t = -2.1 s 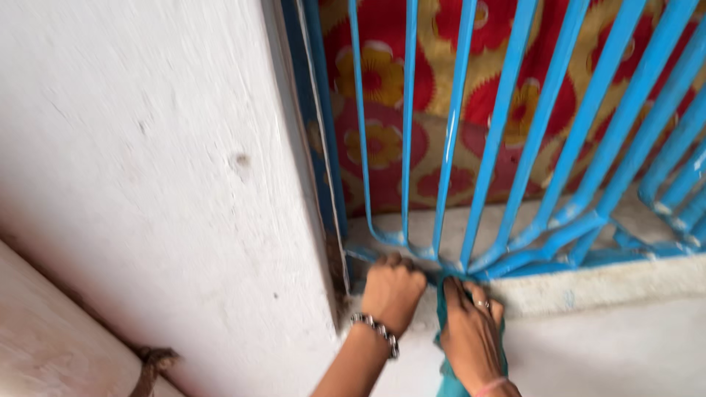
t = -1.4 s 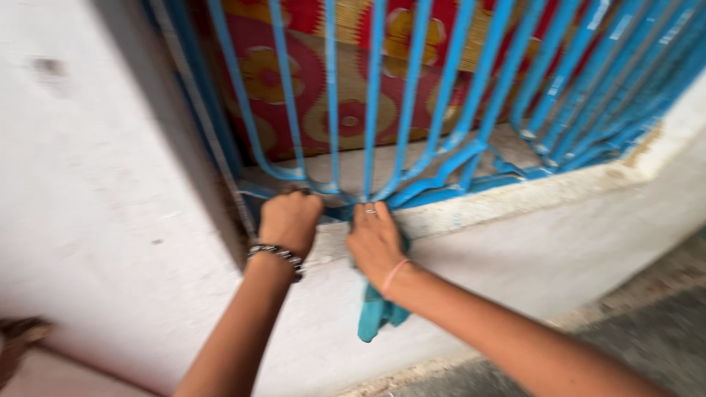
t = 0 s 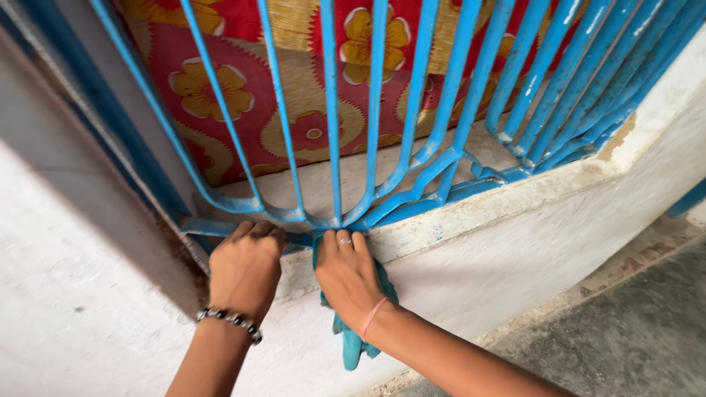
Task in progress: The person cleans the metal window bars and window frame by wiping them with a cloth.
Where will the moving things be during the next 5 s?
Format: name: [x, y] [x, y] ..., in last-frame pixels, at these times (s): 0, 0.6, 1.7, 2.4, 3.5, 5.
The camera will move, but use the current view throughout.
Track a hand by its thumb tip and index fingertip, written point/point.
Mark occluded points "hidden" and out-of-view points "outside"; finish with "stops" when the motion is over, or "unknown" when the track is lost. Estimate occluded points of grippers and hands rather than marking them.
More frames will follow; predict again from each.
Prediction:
teal cleaning cloth: [355, 312] [342, 315] [318, 305] [255, 328] [251, 317] [275, 297]
left hand: [271, 244]/[279, 241] [267, 254]/[275, 245] [211, 243]/[207, 250] [209, 251]/[208, 255] [208, 255]/[209, 257] [212, 326]/[199, 292]
right hand: [335, 261]/[334, 251] [349, 276]/[337, 253] [255, 284]/[249, 268] [251, 285]/[250, 268] [246, 266]/[249, 246] [205, 267]/[195, 235]

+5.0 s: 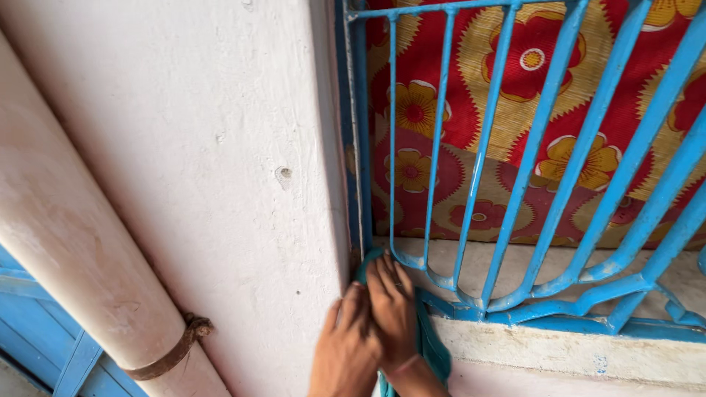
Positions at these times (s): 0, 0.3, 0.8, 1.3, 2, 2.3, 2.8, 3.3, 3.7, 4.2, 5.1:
teal cleaning cloth: [419, 333] [394, 362] [400, 365] [427, 342] [441, 379] [420, 359] [386, 381] [434, 366] outside [404, 396] [414, 349]
left hand: [370, 334]/[367, 304] [377, 285]/[380, 247] [386, 279]/[379, 269] [368, 272]/[369, 260] [377, 276]/[366, 276] [382, 272]/[375, 275] [387, 265]/[379, 269] [388, 270]/[382, 276] [386, 268]/[380, 272] [384, 270]/[379, 273] [384, 274]/[379, 277]
right hand: [376, 287]/[376, 261] [389, 286]/[393, 259] [388, 282]/[391, 267] [365, 270]/[369, 260] [464, 330]/[448, 306] [380, 310]/[373, 282] [385, 322]/[378, 301] [372, 323]/[370, 307] [372, 323]/[372, 308] [405, 332]/[409, 329] [353, 328]/[360, 337]

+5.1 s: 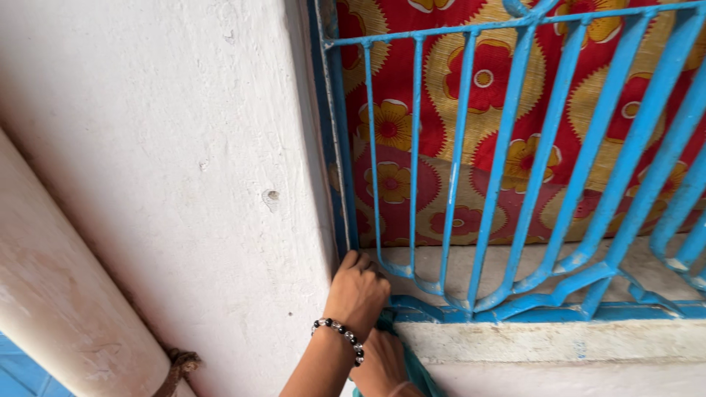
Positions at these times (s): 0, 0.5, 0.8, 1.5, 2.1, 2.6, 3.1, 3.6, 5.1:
teal cleaning cloth: [408, 362] [420, 385] [404, 370] [373, 259] [367, 283] [390, 300] [371, 308] [369, 305] [383, 335]
left hand: [375, 289]/[370, 293] [375, 285]/[371, 291] [372, 289]/[365, 298] [361, 319]/[343, 293] [362, 322]/[346, 288] [379, 296]/[340, 258] [324, 186]/[345, 145] [333, 208]/[356, 176] [366, 325]/[348, 306]
right hand: [347, 347]/[354, 356] [434, 343]/[423, 319] [387, 338]/[386, 339] [347, 235]/[351, 196] [345, 240]/[347, 201] [336, 256]/[342, 225] [302, 177]/[334, 134] [327, 201]/[359, 166] [359, 339]/[347, 311]

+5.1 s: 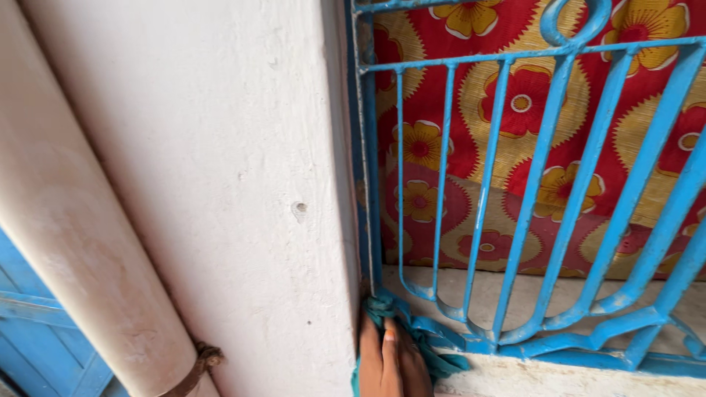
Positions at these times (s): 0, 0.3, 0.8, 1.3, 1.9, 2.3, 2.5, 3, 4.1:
teal cleaning cloth: [406, 342] [409, 342] [414, 347] [435, 310] [414, 269] [408, 249] [396, 248] [396, 276] [401, 305]
left hand: [390, 330]/[373, 309] [393, 333]/[372, 316] [416, 343]/[388, 317] [415, 293]/[408, 285] [407, 187]/[382, 154] [403, 108]/[398, 95] [410, 65]/[392, 32] [388, 73]/[398, 75] [393, 146]/[402, 85]
right hand: [382, 343]/[371, 315] [386, 345]/[382, 315] [395, 351]/[394, 325] [438, 303]/[458, 269] [408, 142]/[428, 112] [394, 75]/[425, 72] [395, 60]/[417, 73] [404, 158]/[415, 152] [390, 200]/[407, 193]

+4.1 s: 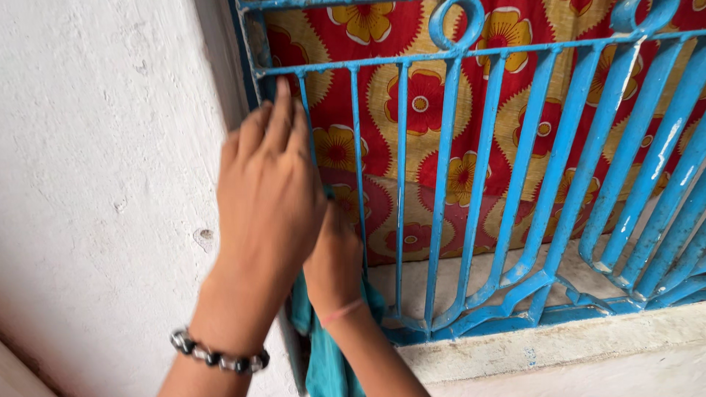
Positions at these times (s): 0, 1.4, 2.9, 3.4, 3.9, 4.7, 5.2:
teal cleaning cloth: [329, 325] [379, 360] [382, 384] [404, 378] [387, 391] [368, 372] [410, 388]
left hand: [289, 166]/[288, 103] [334, 315]/[339, 306] [335, 327]/[339, 312] [335, 354]/[339, 311] [344, 347]/[340, 308] [340, 375]/[340, 354] [348, 383]/[340, 347]
right hand: [301, 219]/[316, 209] [404, 350]/[398, 332] [411, 356]/[398, 339] [352, 356]/[354, 324] [420, 374]/[410, 339] [341, 383]/[338, 362] [353, 382]/[344, 352]

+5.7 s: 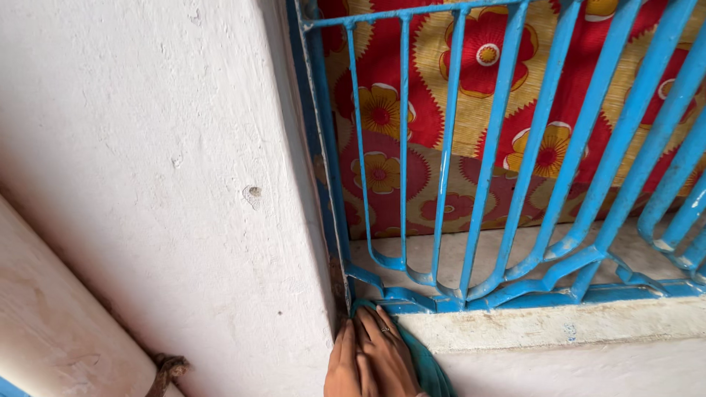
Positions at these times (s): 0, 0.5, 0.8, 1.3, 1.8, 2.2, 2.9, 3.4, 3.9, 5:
teal cleaning cloth: [419, 358] outside outside outside outside outside [470, 390] [470, 376] [474, 369] [493, 361]
left hand: [356, 354]/[346, 323] [363, 339]/[366, 311] [364, 334]/[370, 329] [360, 325]/[366, 328] [368, 337]/[371, 334] [380, 339]/[381, 324] [432, 310]/[434, 306] [435, 301]/[433, 300] [437, 299]/[428, 291] [465, 304]/[458, 296]
right hand: [363, 346]/[356, 323] [400, 333]/[389, 305] [391, 333]/[377, 307] [433, 327]/[434, 318] [454, 332]/[449, 300] [456, 343]/[440, 303] [473, 315]/[470, 292] [474, 313]/[463, 290] [477, 311]/[464, 290] [503, 321]/[481, 291]

